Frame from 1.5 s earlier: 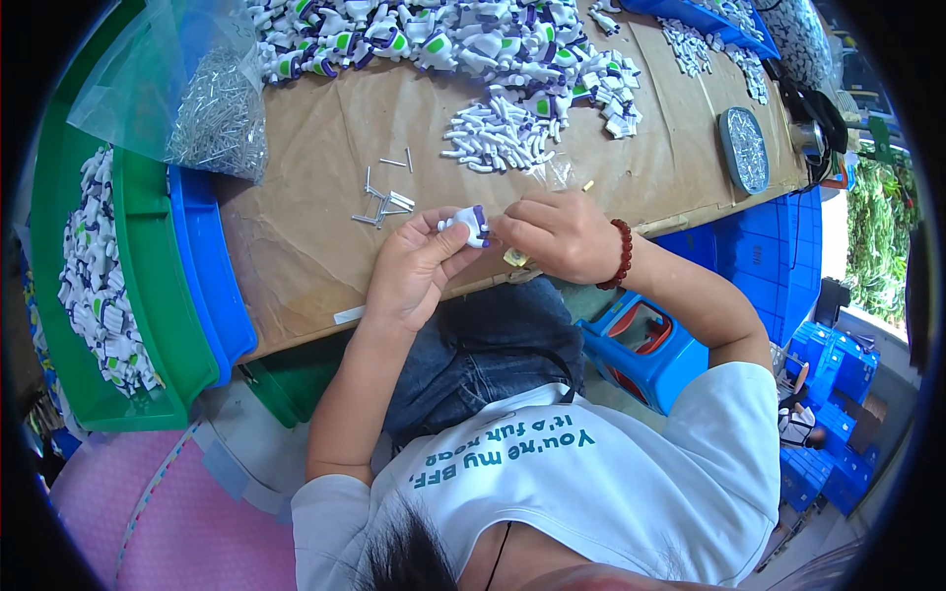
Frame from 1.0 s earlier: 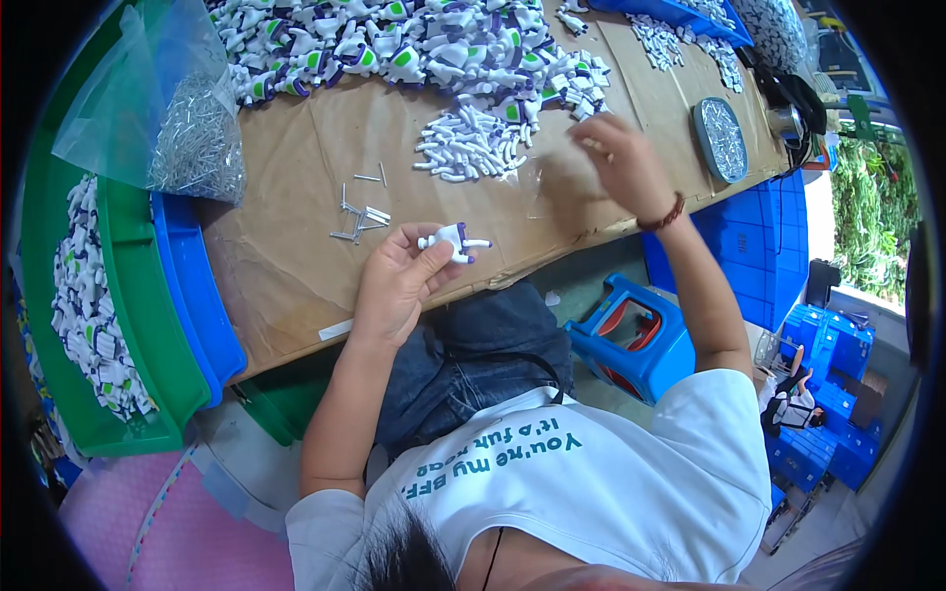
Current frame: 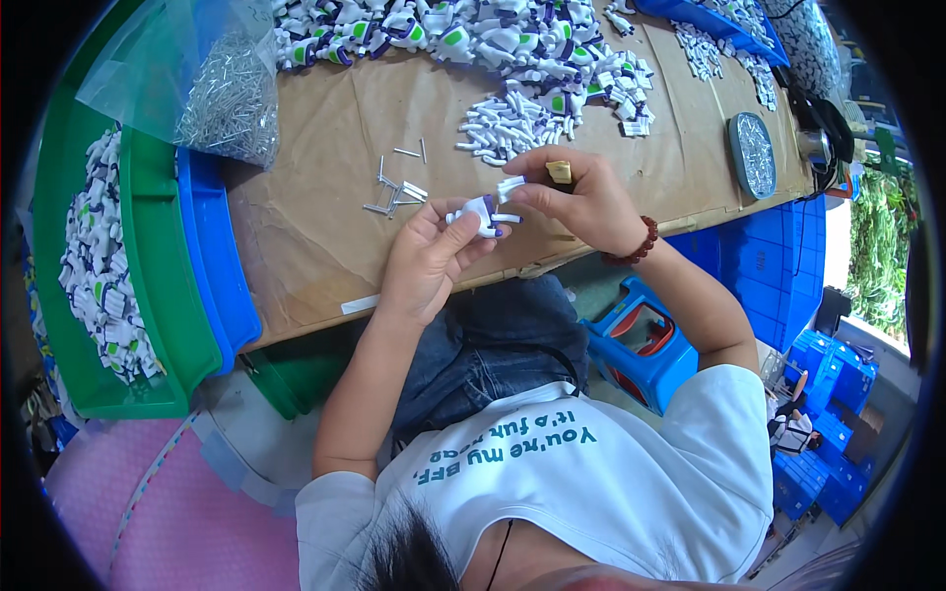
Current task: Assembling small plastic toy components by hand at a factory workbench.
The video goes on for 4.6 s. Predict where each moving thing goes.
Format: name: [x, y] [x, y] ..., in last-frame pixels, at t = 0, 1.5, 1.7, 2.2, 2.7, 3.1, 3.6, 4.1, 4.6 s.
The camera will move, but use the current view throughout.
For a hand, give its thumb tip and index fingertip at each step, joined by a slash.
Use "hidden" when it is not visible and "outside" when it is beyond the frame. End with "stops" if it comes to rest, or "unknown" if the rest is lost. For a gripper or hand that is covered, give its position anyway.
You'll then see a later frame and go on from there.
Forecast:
white and purple toy torso: [475, 217] [495, 231] [496, 232] [475, 226] [472, 235] [236, 199] hidden hidden hidden
small yellow-tipped hand tool: [559, 174] [546, 198] [535, 194] [497, 245] [487, 245] [493, 192] [443, 161] [478, 164] [523, 170]
white and purple toy leg piece: [510, 188] [513, 221] hidden hidden hidden hidden hidden hidden hidden
left hand: [471, 214]/[473, 207] [502, 237]/[495, 221] [496, 232]/[501, 225] [459, 200]/[486, 238] [461, 214]/[491, 240] [180, 235]/[251, 176] [417, 61]/[432, 38] [419, 46]/[424, 35] [380, 137]/[399, 127]
right hand: [522, 196]/[514, 175] [525, 218]/[519, 211] [529, 209]/[504, 179] [502, 261]/[468, 195] [487, 260]/[457, 210] [477, 228]/[448, 172] [460, 187]/[440, 174] [432, 172]/[427, 163] [496, 202]/[494, 187]

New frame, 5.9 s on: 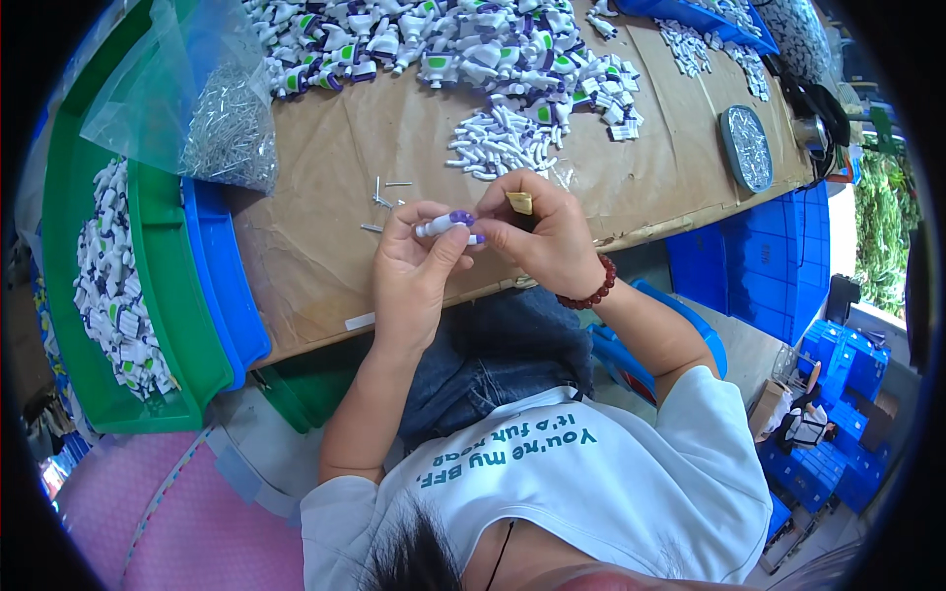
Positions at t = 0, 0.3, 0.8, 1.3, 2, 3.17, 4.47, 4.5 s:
white and purple toy torso: [448, 225] [452, 226] [476, 229] [477, 227] [477, 225] [479, 227] [472, 220] [472, 220]
small yellow-tipped hand tool: [520, 202] [580, 172] [554, 172] [526, 204] [526, 205] [542, 235] [541, 181] [541, 181]
left hand: [457, 226]/[444, 207] [457, 230]/[452, 215] [472, 226]/[477, 216] [471, 223]/[476, 218] [468, 221]/[478, 215] [477, 224]/[479, 215] [464, 218]/[470, 210] [464, 218]/[470, 210]
right hand: [478, 229]/[483, 215] [554, 185]/[551, 171] [565, 181]/[551, 164] [513, 223]/[503, 211] [512, 223]/[503, 212] [543, 230]/[528, 208] [500, 202]/[493, 181] [501, 203]/[493, 182]

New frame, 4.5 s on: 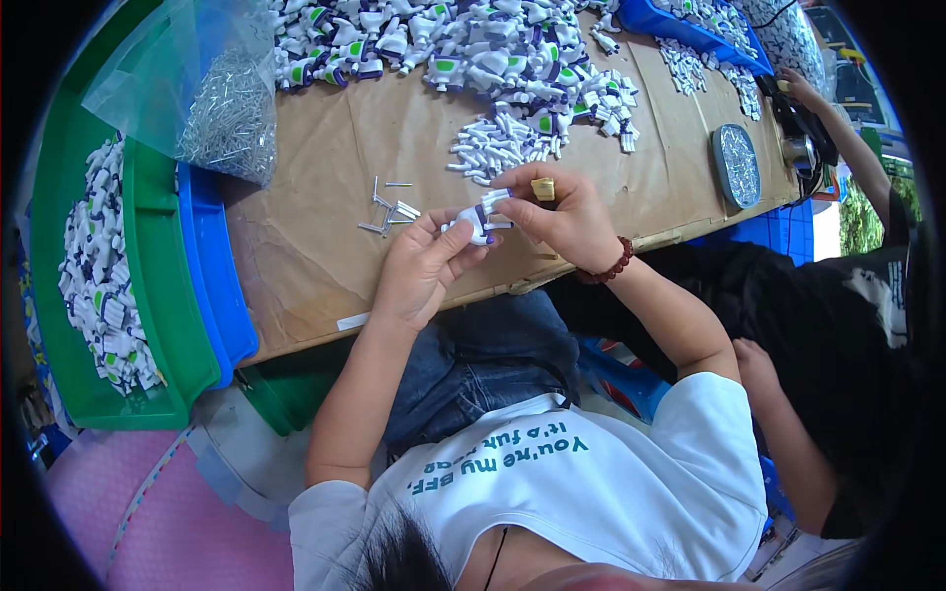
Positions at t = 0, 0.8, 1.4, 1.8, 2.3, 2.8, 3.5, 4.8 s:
white and purple toy torso: [471, 225] [481, 232] [465, 226] [465, 231] [468, 241] [106, 313] hidden hidden
small yellow-tipped hand tool: [542, 189] [537, 209] [522, 204] [485, 253] [482, 248] [448, 194] [439, 179] [525, 227]
white and purple toy leg piece: [495, 199] [503, 226] hidden hidden hidden hidden hidden hidden
left hand: [464, 222]/[469, 215] [480, 232]/[478, 222] [460, 215]/[477, 232] [449, 207]/[476, 238] [459, 220]/[482, 240] [93, 326]/[118, 239] [365, 69]/[366, 40] [461, 241]/[450, 218]
right hand: [502, 208]/[495, 188] [516, 224]/[507, 218] [520, 227]/[493, 189] [491, 269]/[461, 209] [482, 263]/[459, 217] [445, 215]/[423, 186] [443, 197]/[432, 187] [487, 243]/[489, 228]

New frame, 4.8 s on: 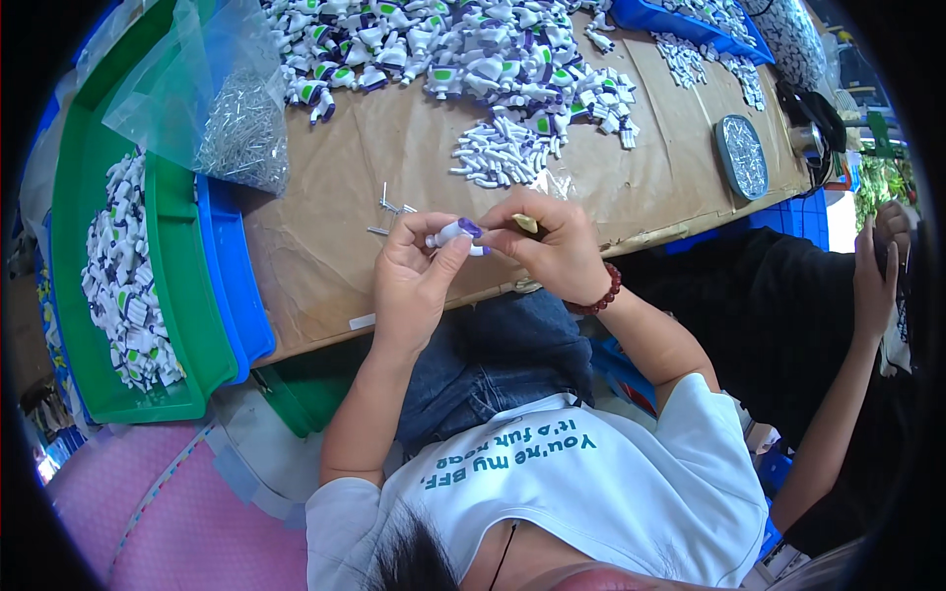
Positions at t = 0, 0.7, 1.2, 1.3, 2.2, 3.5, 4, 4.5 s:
white and purple toy torso: [457, 233] [470, 234] [495, 237] [493, 234] [490, 228] [490, 231] [498, 240] [486, 230]
small yellow-tipped hand tool: [525, 223] [547, 206] [554, 168] [556, 167] [544, 208] [532, 263] [644, 130] [595, 162]
white and purple toy leg piece: hidden hidden hidden hidden hidden hidden [629, 136] [554, 183]
small white plastic limb: hidden hidden hidden hidden [508, 216] [507, 231] [521, 232] [511, 227]
left hand: [462, 239]/[452, 217] [474, 237]/[465, 220] [493, 238]/[495, 222] [488, 235]/[489, 220] [480, 229]/[487, 220] [482, 229]/[483, 221] [498, 245]/[493, 231] [480, 233]/[489, 220]
right hand: [489, 240]/[490, 226] [520, 220]/[514, 194] [568, 162]/[553, 150] [568, 165]/[553, 152] [524, 220]/[513, 214] [535, 254]/[524, 231] [630, 140]/[635, 125] [556, 182]/[556, 171]

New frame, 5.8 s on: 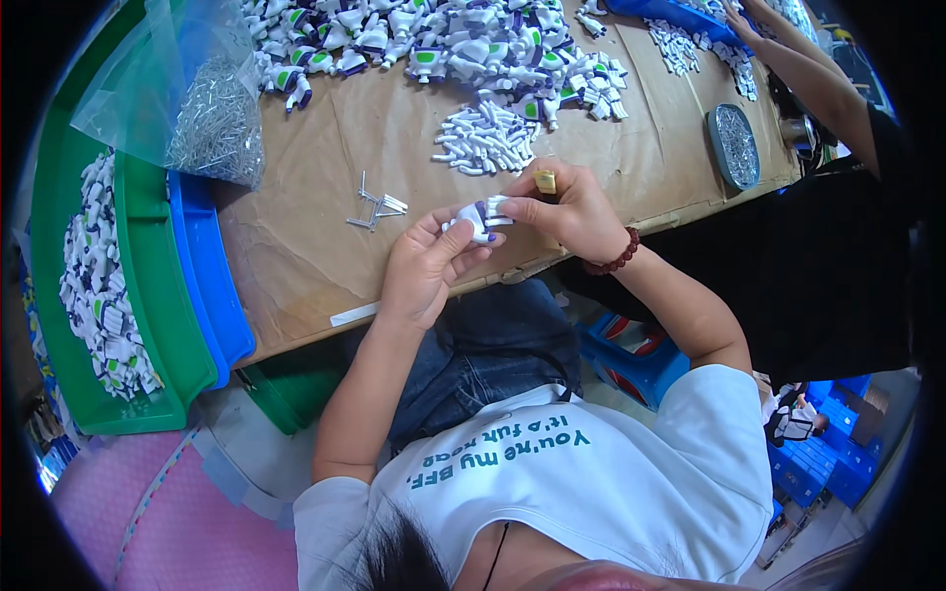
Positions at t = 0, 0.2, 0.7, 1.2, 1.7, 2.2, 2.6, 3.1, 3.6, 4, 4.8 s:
white and purple toy torso: [471, 223] [477, 227] [473, 231] [460, 241] [433, 238] [438, 246] [440, 254] [433, 259] hidden hidden hidden
small yellow-tipped hand tool: [545, 180] [543, 189] [537, 202] [507, 215] [474, 258] [465, 271] [462, 272] [446, 267] [429, 203] [379, 201] [420, 167]
white and purple toy leg piece: [498, 207] [499, 217] [497, 225] [481, 235] hidden hidden hidden hidden hidden hidden hidden
thin metal pin: hidden hidden hidden [483, 242] [449, 252] [450, 264] [451, 268] hidden hidden hidden hidden
left hand: [465, 223]/[475, 213] [471, 226]/[477, 218] [471, 237]/[471, 221] [468, 247]/[464, 233] [414, 218]/[449, 246] [423, 224]/[464, 245] [421, 232]/[466, 252] [417, 238]/[455, 256] [128, 217]/[150, 151] [314, 96]/[318, 85] [328, 220]/[330, 200]
right hand: [506, 209]/[508, 202] [511, 219]/[512, 210] [512, 227]/[509, 219] [492, 233]/[491, 223] [487, 268]/[447, 209] [470, 277]/[433, 223] [467, 281]/[432, 231] [452, 274]/[423, 233] [435, 218]/[417, 199] [409, 205]/[385, 190] [417, 198]/[418, 188]

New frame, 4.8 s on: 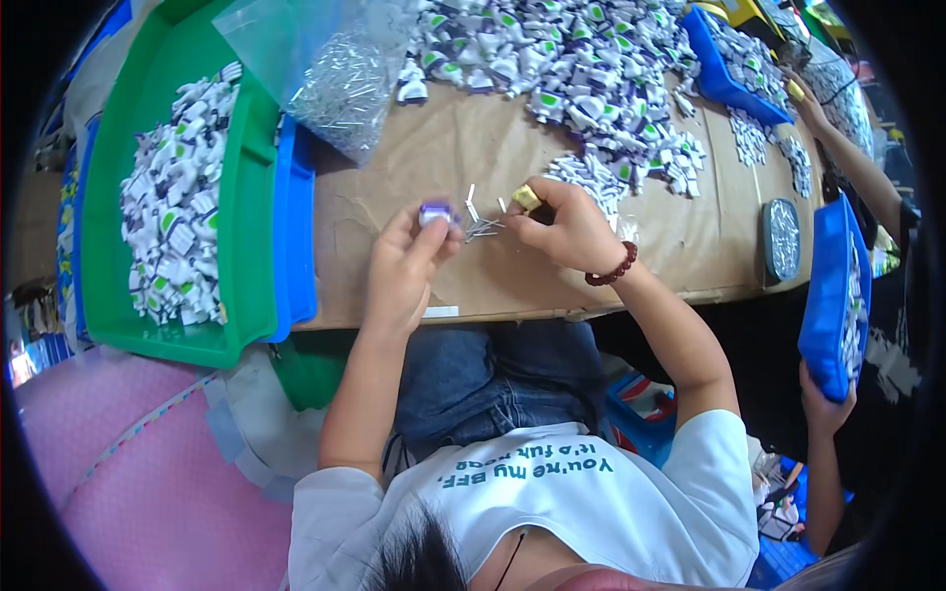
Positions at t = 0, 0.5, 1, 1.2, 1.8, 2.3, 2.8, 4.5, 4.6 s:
white and purple toy torso: [435, 217] [462, 262] [504, 240] [503, 244] [500, 247] [513, 250] [523, 257] [557, 268] [552, 267]
small yellow-tipped hand tool: [526, 198] [486, 199] [552, 240] [561, 241] [557, 199] [569, 235] [576, 248] [704, 217] [700, 208]
small white plastic limb: hidden hidden hidden hidden [543, 193] [533, 239] [539, 251] [581, 278] [575, 277]
left hand: [438, 219]/[441, 202] [463, 264]/[462, 246] [495, 243]/[498, 230] [500, 247]/[501, 230] [507, 251]/[508, 231] [507, 253]/[511, 239] [513, 259]/[525, 254] [555, 269]/[558, 257] [550, 266]/[552, 256]
right hand: [518, 224]/[519, 216] [504, 205]/[495, 187] [539, 251]/[533, 240] [548, 249]/[542, 239] [562, 206]/[560, 195] [548, 246]/[543, 234] [552, 259]/[546, 249] [691, 217]/[691, 206] [693, 206]/[693, 192]

